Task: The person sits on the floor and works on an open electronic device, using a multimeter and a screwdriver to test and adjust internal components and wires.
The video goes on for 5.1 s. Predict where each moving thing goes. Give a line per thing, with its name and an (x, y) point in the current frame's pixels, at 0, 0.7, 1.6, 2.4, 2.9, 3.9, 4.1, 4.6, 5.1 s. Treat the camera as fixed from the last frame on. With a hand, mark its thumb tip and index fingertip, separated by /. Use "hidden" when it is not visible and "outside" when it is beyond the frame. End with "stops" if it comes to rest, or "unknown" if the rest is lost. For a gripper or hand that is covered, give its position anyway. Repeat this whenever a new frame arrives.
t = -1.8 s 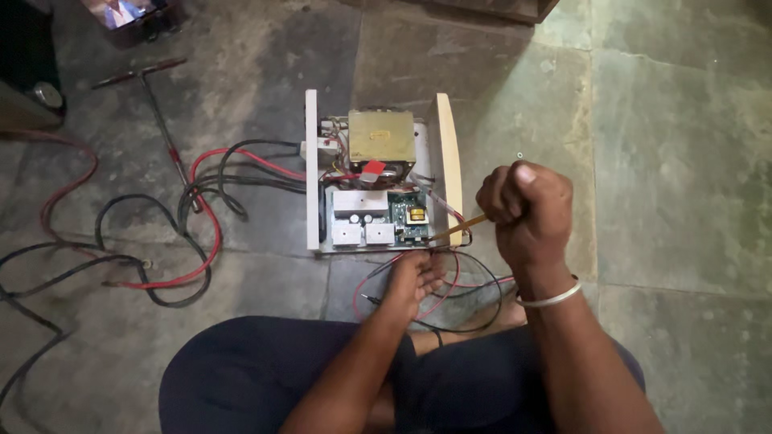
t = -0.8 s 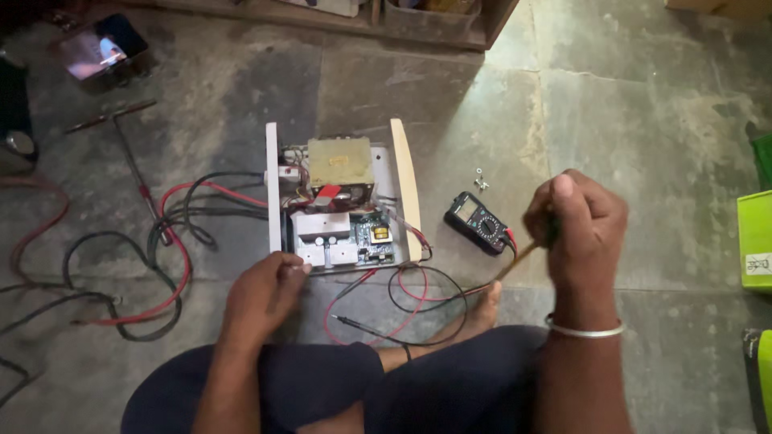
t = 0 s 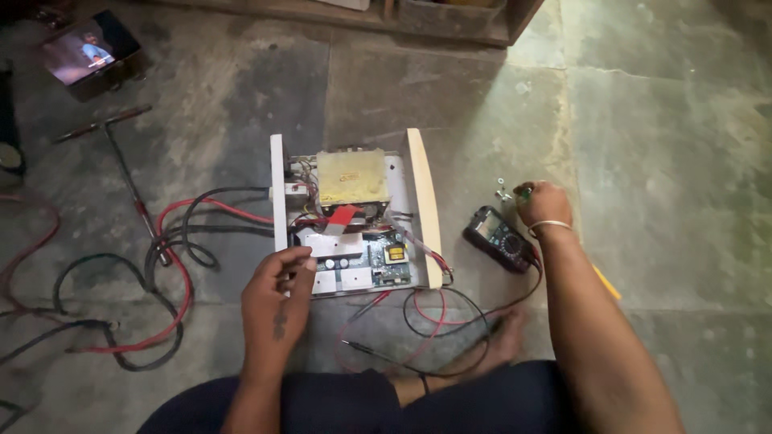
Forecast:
long screwdriver with yellow shaft and green handle: (523, 193) (512, 161) (456, 294) (637, 278) (635, 287) (633, 284) (632, 284) (634, 277) (626, 282)
left hand: (311, 263)/(305, 252) (295, 254)/(295, 247) (394, 334)/(391, 324) (414, 307)/(414, 297) (415, 307)/(420, 297) (420, 314)/(422, 305) (419, 313)/(421, 303) (419, 311)/(420, 300) (415, 308)/(416, 297)
right hand: (520, 195)/(515, 189) (501, 171)/(505, 161) (420, 304)/(419, 291) outside/(771, 281) outside/(760, 296) outside/(761, 293) outside/(758, 294) outside/(759, 280) outside/(757, 263)

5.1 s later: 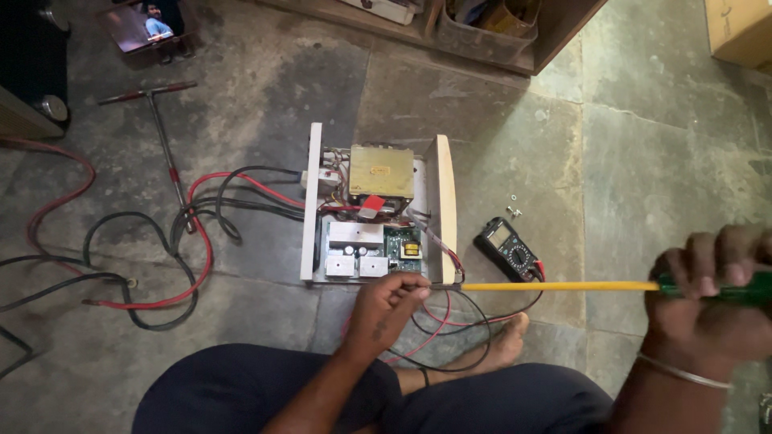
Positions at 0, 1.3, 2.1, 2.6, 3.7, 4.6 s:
long screwdriver with yellow shaft and green handle: (630, 286) (621, 275) (642, 244) (652, 246) stops
left hand: (426, 294)/(428, 285) (390, 266)/(391, 260) (419, 211)/(421, 212) (409, 219)/(408, 220) stops
right hand: outside/(752, 275) (534, 239)/(523, 238) (562, 195)/(551, 200) (574, 191)/(559, 195) (571, 195)/(556, 199) (570, 197)/(554, 199)

